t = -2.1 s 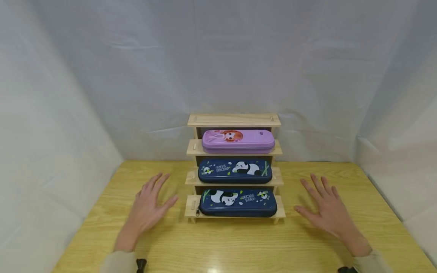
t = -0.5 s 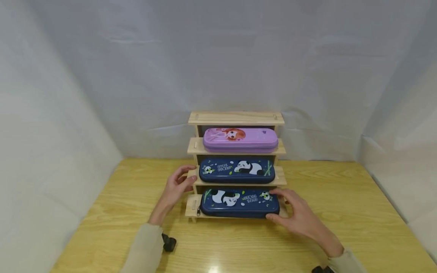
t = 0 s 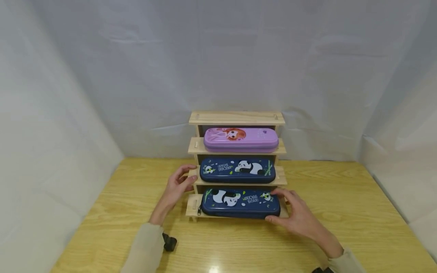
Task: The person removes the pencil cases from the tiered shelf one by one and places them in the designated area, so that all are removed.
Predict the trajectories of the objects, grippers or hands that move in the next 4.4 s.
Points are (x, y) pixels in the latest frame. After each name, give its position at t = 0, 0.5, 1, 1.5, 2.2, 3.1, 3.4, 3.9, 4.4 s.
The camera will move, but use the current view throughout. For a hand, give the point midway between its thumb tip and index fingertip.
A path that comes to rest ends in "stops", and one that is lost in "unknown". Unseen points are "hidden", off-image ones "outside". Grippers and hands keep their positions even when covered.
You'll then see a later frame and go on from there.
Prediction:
navy panda pencil case: (241, 202) (247, 204) (257, 204) (269, 203) (287, 202) (311, 207) (321, 207) (337, 201) (334, 187)
right hand: (261, 203) (266, 205) (273, 203) (286, 202) (302, 201) (329, 206) (340, 208) (355, 203) (348, 191)

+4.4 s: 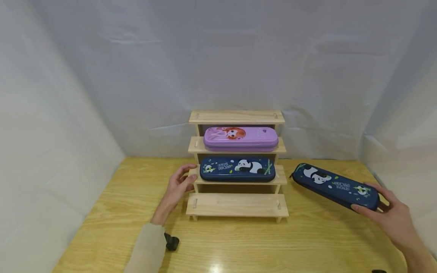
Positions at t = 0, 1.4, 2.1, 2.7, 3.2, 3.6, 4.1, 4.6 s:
navy panda pencil case: (335, 186) (318, 177) (310, 184) (306, 185) stops
right hand: (348, 190) (329, 183) (313, 196) (309, 199) (310, 200) (312, 193) (308, 185) (296, 178)

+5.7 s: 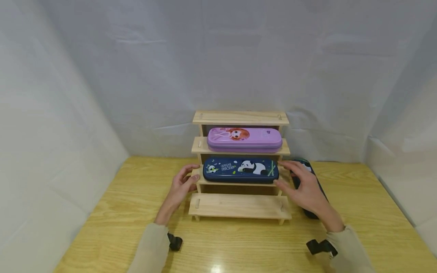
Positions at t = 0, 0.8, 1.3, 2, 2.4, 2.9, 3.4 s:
navy panda pencil case: (241, 169) (241, 170) (242, 172) (243, 175) (251, 180) (260, 182) (276, 185)
right hand: (269, 171) (257, 171) (252, 175) (252, 180) (258, 185) (267, 190) (285, 194)

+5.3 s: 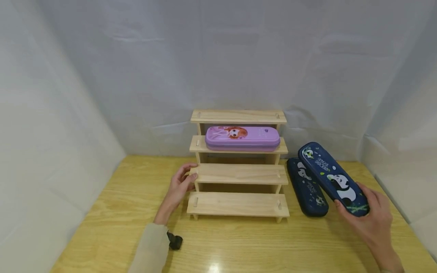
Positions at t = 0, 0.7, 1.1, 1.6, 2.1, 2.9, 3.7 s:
navy panda pencil case: (333, 177) (343, 176) (342, 177) (337, 178) (335, 182) (331, 179) (331, 179)
right hand: (339, 192) (344, 188) (342, 187) (336, 187) (333, 187) (328, 181) (306, 166)

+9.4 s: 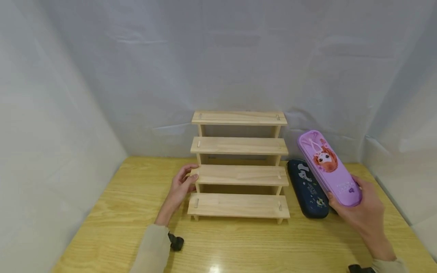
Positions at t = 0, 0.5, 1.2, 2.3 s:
purple cartoon girl pencil case: (329, 167) (341, 173) (356, 176) (364, 182)
right hand: (333, 185) (343, 187) (357, 191) (368, 194)

